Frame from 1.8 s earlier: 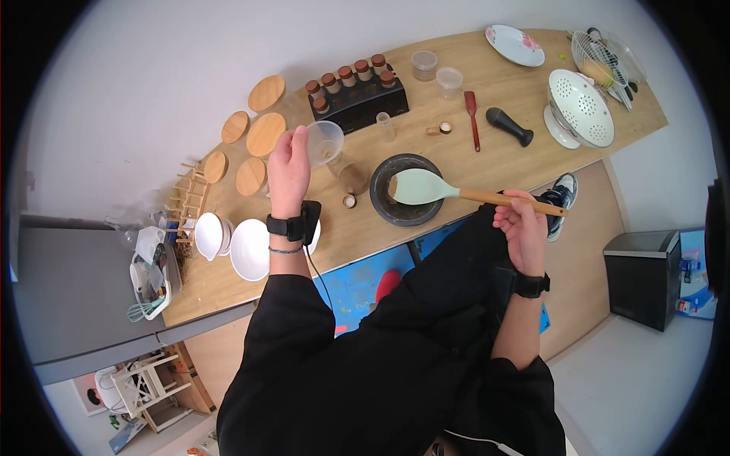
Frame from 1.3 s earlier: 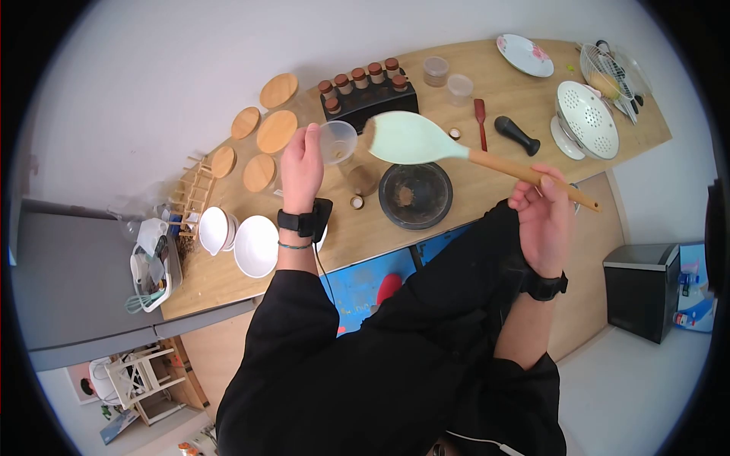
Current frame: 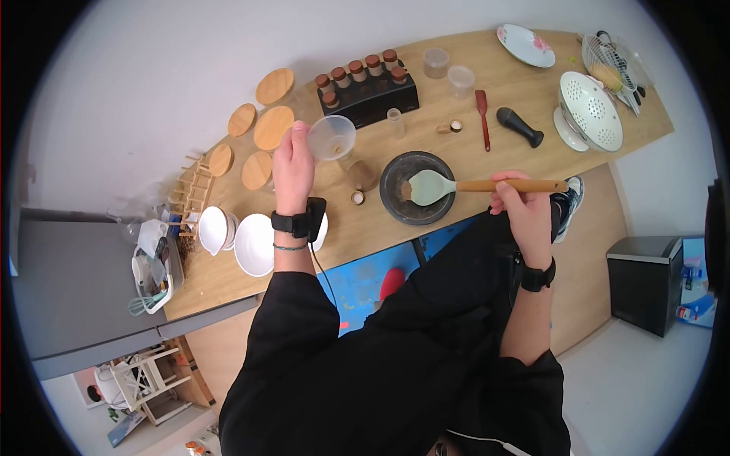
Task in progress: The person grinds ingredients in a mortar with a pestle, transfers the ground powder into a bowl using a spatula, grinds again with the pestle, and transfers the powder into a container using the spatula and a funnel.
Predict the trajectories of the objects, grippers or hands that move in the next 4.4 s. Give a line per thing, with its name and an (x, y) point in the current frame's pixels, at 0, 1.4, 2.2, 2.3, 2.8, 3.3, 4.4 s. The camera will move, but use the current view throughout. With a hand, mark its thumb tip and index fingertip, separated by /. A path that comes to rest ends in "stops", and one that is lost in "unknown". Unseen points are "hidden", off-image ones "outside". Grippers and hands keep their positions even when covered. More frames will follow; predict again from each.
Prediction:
mint green spatula with wooden handle: (468, 186) (478, 141) (484, 173) (485, 184) (465, 197) (463, 203) (486, 185)
right hand: (500, 185)/(494, 180) (557, 169)/(543, 152) (541, 182)/(535, 168) (525, 183)/(521, 174) (507, 201)/(499, 194) (512, 214)/(502, 205) (549, 203)/(533, 199)

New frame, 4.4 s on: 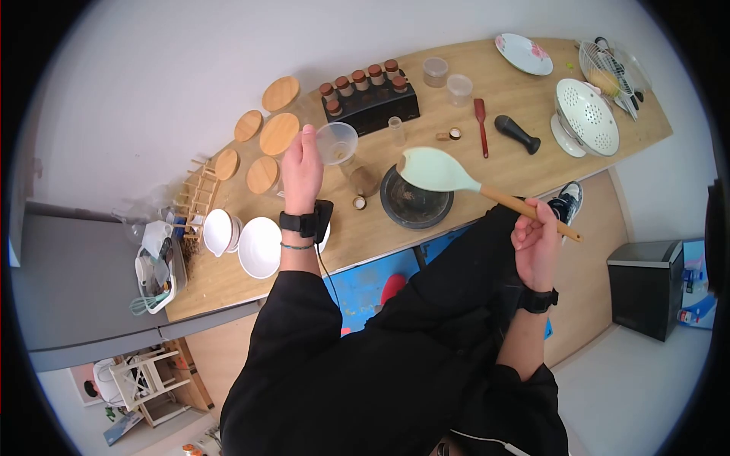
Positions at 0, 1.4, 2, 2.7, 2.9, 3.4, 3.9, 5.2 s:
mint green spatula with wooden handle: (481, 189) (466, 199) (460, 207) (461, 208) (461, 208) (460, 208) (460, 207) (480, 201)
right hand: (542, 205)/(527, 201) (498, 195)/(491, 197) (508, 214)/(495, 212) (510, 217)/(497, 214) unknown

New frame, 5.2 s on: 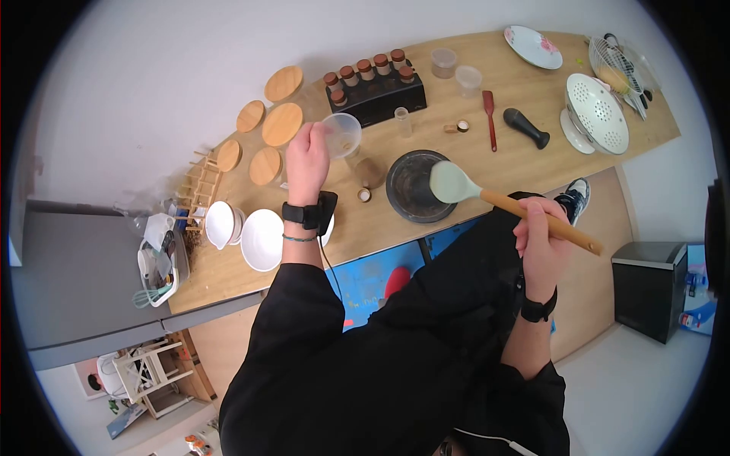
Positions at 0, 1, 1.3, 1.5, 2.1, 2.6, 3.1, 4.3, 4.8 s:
mint green spatula with wooden handle: (490, 197) (468, 205) (467, 207) (469, 205) (470, 204) (469, 161) (454, 182) (474, 205) (575, 168)
left hand: (318, 126)/(328, 131) (317, 128)/(328, 133) (317, 128)/(327, 134) (317, 128)/(328, 134) (317, 128)/(328, 134) (318, 129)/(330, 133) (317, 128)/(328, 132) (320, 125)/(321, 130) (305, 164)/(308, 168)
right hand: (534, 203)/(524, 202) (515, 219)/(501, 214) (516, 223)/(502, 218) (517, 222)/(503, 217) (520, 221)/(505, 217) (544, 206)/(525, 195) (519, 215)/(504, 209) (542, 208)/(524, 211) (579, 185)/(566, 176)

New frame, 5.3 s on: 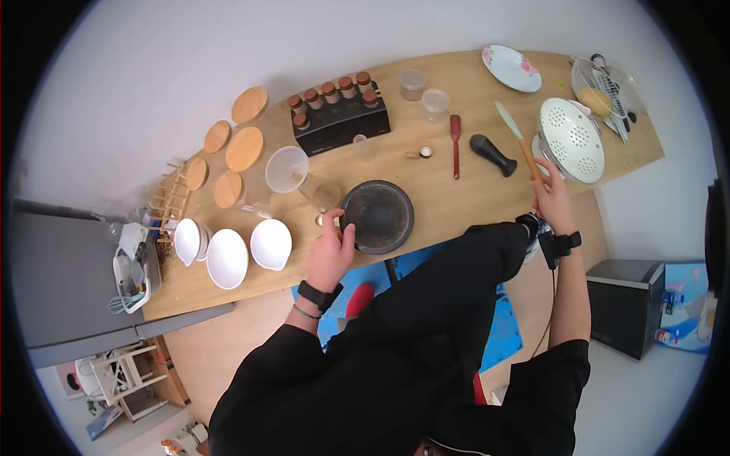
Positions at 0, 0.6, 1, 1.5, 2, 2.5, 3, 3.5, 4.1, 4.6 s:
clear plastic funnel: (287, 171) (287, 171) (287, 171) (275, 161) (254, 255) (269, 245) (255, 205) (292, 196) stops
left hand: (352, 228)/(341, 212) (350, 227)/(337, 213) (331, 227)/(301, 210) (289, 184)/(262, 150) (271, 267)/(243, 249) (288, 254)/(255, 242) (282, 217)/(250, 189) (294, 212)/(285, 191) (263, 249)/(251, 237) (248, 239)/(249, 233)
right hand: (534, 184)/(533, 165) (531, 193)/(531, 173) (548, 230)/(551, 213) (527, 257)/(524, 236) (494, 161)/(472, 140) (476, 163)/(466, 155) (462, 163)/(454, 157) (459, 162)/(451, 156) (470, 156)/(462, 151) (468, 159)/(460, 153)

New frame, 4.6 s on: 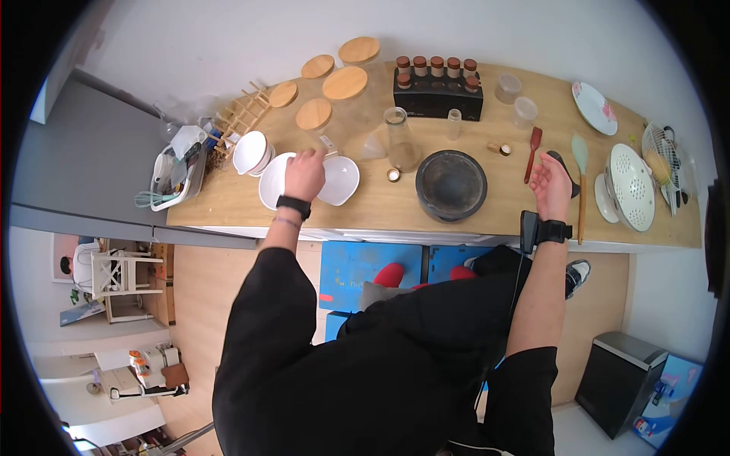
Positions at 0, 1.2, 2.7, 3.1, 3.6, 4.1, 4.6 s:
clear glass spice tube: (331, 149) (324, 144) (460, 147) (465, 144) (474, 139) (483, 134) (475, 143)
brown wooden tube cap: (505, 149) (505, 149) (486, 122) (484, 126) (494, 131) (503, 136) (499, 139)
left hand: (317, 164)/(320, 160) (314, 157)/(314, 153) (457, 127)/(466, 136) (464, 122)/(470, 133) (483, 128)/(475, 125) (492, 133)/(485, 112) (481, 146)/(473, 129)
right hand: (547, 161)/(541, 154) (533, 150)/(527, 145) (497, 112)/(489, 114) (488, 125)/(481, 115) (485, 123)/(486, 148) (503, 117)/(501, 141) (501, 119)/(499, 143)

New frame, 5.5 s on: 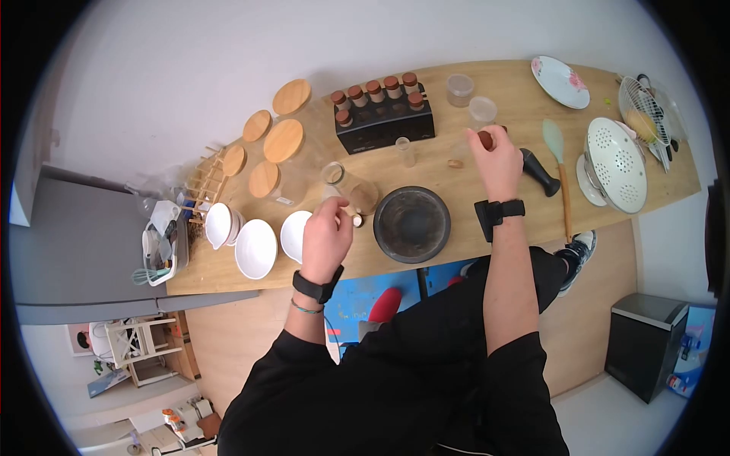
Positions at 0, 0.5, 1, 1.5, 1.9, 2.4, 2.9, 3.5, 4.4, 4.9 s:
clear glass spice tube: (405, 152) (405, 152) (405, 152) (405, 152) (417, 136) (385, 179) (394, 181) (406, 183) (442, 145) (456, 132)
brown wooden tube cap: (357, 220) (358, 217) (346, 217) (349, 197) (363, 170) (382, 160) (394, 164) (409, 168) (453, 117) (459, 118)
left hand: (346, 213)/(347, 204) (365, 224)/(351, 220) (350, 219)/(352, 212) (348, 201)/(368, 193) (366, 184)/(363, 169) (387, 175)/(374, 157) (399, 173)/(402, 149) (403, 174)/(388, 163) (448, 126)/(442, 121) (461, 126)/(454, 121)
right hand: (470, 131)/(481, 139) (466, 140)/(477, 134) (461, 133)/(477, 128) (401, 154)/(398, 127) (406, 148)/(407, 132) (388, 183)/(383, 150) (391, 199)/(390, 177) (403, 181)/(402, 165) (572, 179)/(575, 175) (567, 225)/(575, 205)

